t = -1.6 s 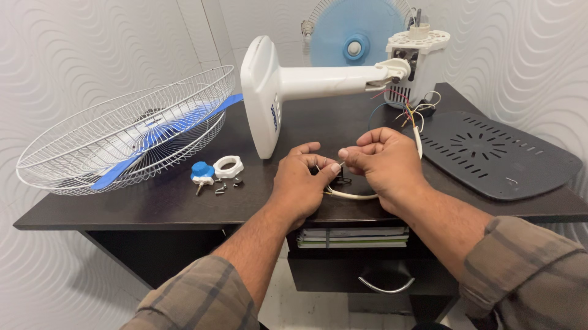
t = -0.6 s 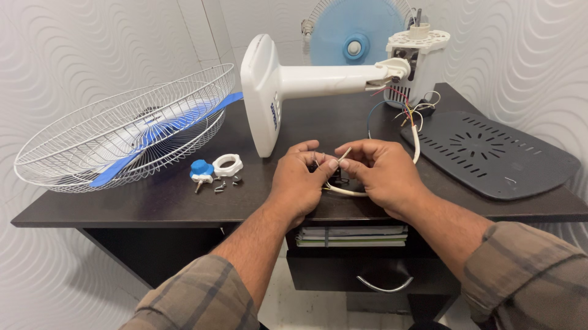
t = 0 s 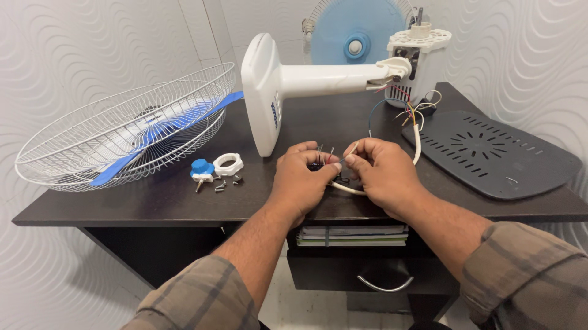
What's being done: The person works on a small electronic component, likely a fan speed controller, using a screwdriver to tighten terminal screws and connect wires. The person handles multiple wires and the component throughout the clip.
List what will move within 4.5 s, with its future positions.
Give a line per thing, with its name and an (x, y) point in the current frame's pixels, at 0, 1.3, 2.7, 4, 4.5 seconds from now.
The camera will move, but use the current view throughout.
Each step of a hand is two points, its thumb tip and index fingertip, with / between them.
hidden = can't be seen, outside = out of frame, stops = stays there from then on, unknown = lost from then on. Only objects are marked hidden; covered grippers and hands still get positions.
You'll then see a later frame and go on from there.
right hand: (346, 159)/(344, 162) (345, 155)/(341, 157) (344, 151)/(342, 157) (345, 145)/(342, 158) (347, 146)/(342, 154)

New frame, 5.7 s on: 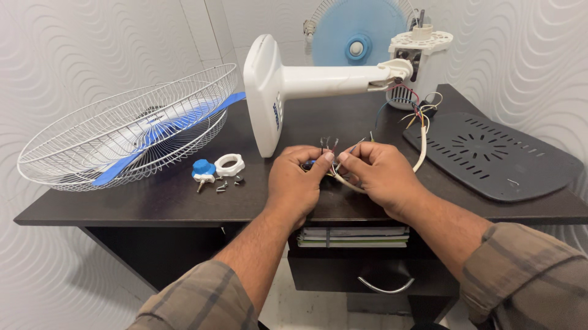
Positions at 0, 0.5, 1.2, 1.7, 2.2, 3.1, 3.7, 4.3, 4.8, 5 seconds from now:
left hand: (331, 156)/(329, 158) (332, 158)/(331, 153) (329, 159)/(334, 151) (335, 161)/(329, 146) (337, 162)/(330, 144) (332, 158)/(335, 158) (332, 153)/(334, 154) (326, 150)/(332, 154) (327, 153)/(325, 148) (301, 161)/(301, 136)
right hand: (340, 156)/(340, 168) (334, 166)/(337, 178) (333, 167)/(343, 174) (340, 167)/(346, 165) (339, 162)/(349, 152) (339, 155)/(336, 158) (339, 151)/(333, 163) (332, 163)/(334, 172) (336, 158)/(333, 168) (342, 154)/(337, 163)

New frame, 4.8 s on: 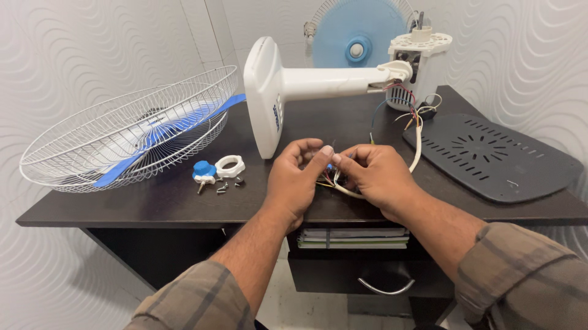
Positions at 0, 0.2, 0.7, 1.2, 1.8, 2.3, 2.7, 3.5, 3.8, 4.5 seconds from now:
left hand: (326, 153)/(323, 147) (299, 161)/(300, 135) (308, 175)/(303, 165) (307, 171)/(302, 168) (307, 173)/(304, 168) (323, 173)/(318, 170) (328, 175)/(323, 175) (320, 173)/(313, 179) (321, 174)/(316, 181) (325, 173)/(320, 171)
right hand: (334, 157)/(332, 168) (340, 153)/(335, 163) (340, 153)/(338, 162) (355, 151)/(371, 143) (329, 177)/(346, 163) (329, 174)/(351, 162) (327, 176)/(349, 165) (348, 166)/(374, 155) (344, 168)/(371, 153) (342, 165)/(357, 148)

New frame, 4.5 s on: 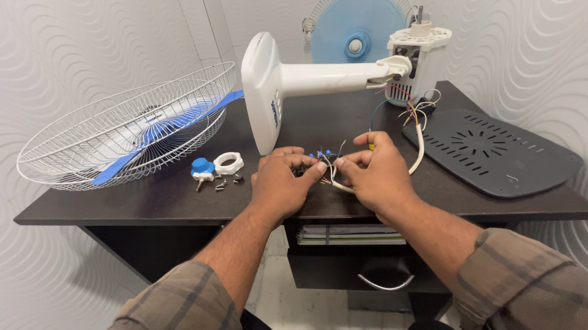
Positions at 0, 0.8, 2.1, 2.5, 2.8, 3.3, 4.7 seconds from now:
left hand: (323, 170)/(318, 168) (321, 171)/(318, 169) (310, 169)/(305, 164) (311, 169)/(311, 162) (309, 168)/(308, 151) (315, 168)/(310, 169) (316, 168)/(311, 169)
right hand: (340, 162)/(355, 145) (334, 174)/(348, 157) (339, 174)/(336, 170) (325, 178)/(330, 177) (329, 173)/(335, 174) (324, 177)/(329, 174) (324, 180)/(330, 176)

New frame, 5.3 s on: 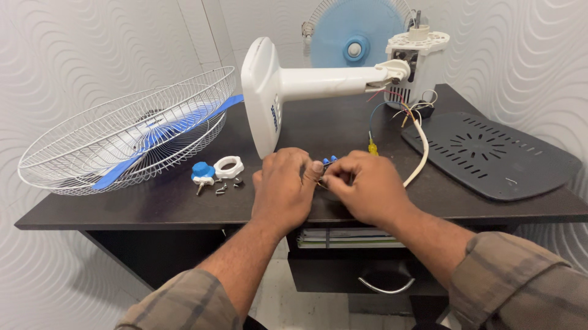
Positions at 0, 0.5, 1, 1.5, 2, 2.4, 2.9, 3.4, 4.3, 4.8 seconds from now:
black speed switch with blue buttons: (323, 166) (314, 170) (315, 165) (315, 164) (311, 161) (318, 157) (320, 160) stops
white cable with colored wires: (414, 173) (415, 173) (432, 174) (424, 174) stops
left hand: (320, 164)/(311, 169) (319, 177)/(311, 166) (324, 171)/(304, 167) (322, 174)/(306, 164) (320, 181)/(300, 160) (323, 178)/(306, 160) (326, 182)/(310, 159) (331, 181)/(312, 159) (331, 184)/(311, 161) (330, 186)/(312, 161)
right hand: (326, 178)/(330, 173) (328, 174)/(327, 169) (345, 159)/(347, 159) (335, 161)/(332, 161) (333, 171)/(333, 172) (332, 169)/(329, 172) (332, 167)/(330, 173) (334, 169)/(332, 177) stops

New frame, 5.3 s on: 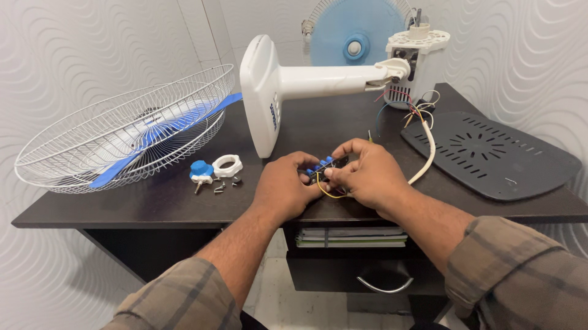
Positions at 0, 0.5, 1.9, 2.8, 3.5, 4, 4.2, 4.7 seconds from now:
left hand: (330, 189)/(315, 167) (320, 163)/(319, 166) (324, 173)/(325, 163) (320, 169)/(321, 162) (325, 171)/(326, 173) (323, 163)/(324, 174) (324, 165)/(325, 170) (325, 166)/(323, 169)

